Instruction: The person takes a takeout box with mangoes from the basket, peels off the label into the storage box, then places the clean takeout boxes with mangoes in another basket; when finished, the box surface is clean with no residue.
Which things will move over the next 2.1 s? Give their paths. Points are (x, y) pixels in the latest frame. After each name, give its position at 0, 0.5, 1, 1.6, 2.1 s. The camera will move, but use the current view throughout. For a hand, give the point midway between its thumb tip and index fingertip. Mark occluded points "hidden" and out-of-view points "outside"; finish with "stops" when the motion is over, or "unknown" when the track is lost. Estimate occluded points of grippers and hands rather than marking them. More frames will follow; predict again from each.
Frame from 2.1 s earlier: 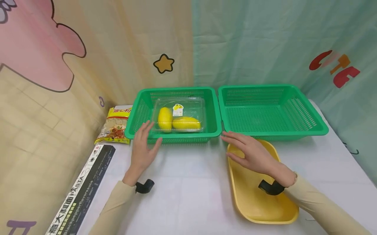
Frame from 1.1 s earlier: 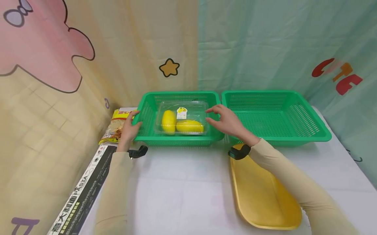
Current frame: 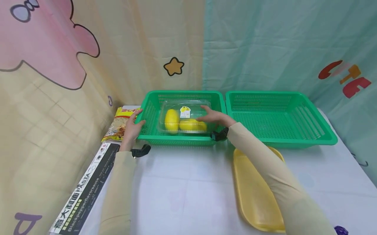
clear plastic takeout box with mangoes: (186, 117) (185, 117) (184, 117) (185, 108) (196, 114)
white and yellow mango label sticker: (185, 112) (184, 113) (183, 112) (185, 101) (199, 108)
right hand: (197, 112) (198, 112) (197, 113) (202, 103) (224, 113)

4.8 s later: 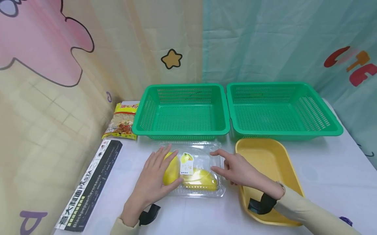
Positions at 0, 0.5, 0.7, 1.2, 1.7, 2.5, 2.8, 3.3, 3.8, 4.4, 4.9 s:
white and yellow mango label sticker: (187, 164) (187, 164) (187, 164) (187, 164) (186, 166) (186, 165) (187, 167) (187, 168) (216, 149) (261, 166) (258, 173)
right hand: (209, 163) (207, 157) (197, 152) (184, 160) (184, 162) (185, 162) (186, 162) (192, 164) (220, 151) (261, 161) (259, 168)

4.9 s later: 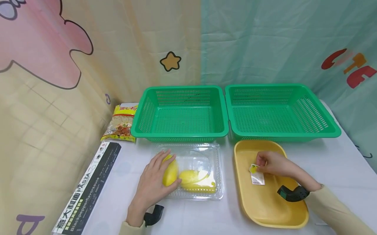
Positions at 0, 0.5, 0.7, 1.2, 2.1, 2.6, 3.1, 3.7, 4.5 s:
right hand: (257, 170) (256, 170) (256, 169) (256, 169) (304, 114) (327, 107) (326, 110) stops

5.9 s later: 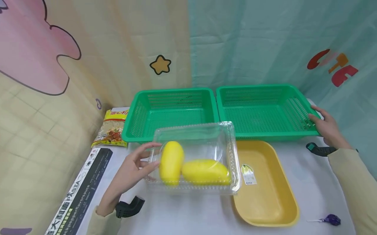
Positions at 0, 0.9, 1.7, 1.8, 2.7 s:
clear plastic takeout box with mangoes: (193, 159) (256, 94) (263, 110) stops
left hand: (158, 155) (227, 95) (250, 103) (250, 105) (246, 101)

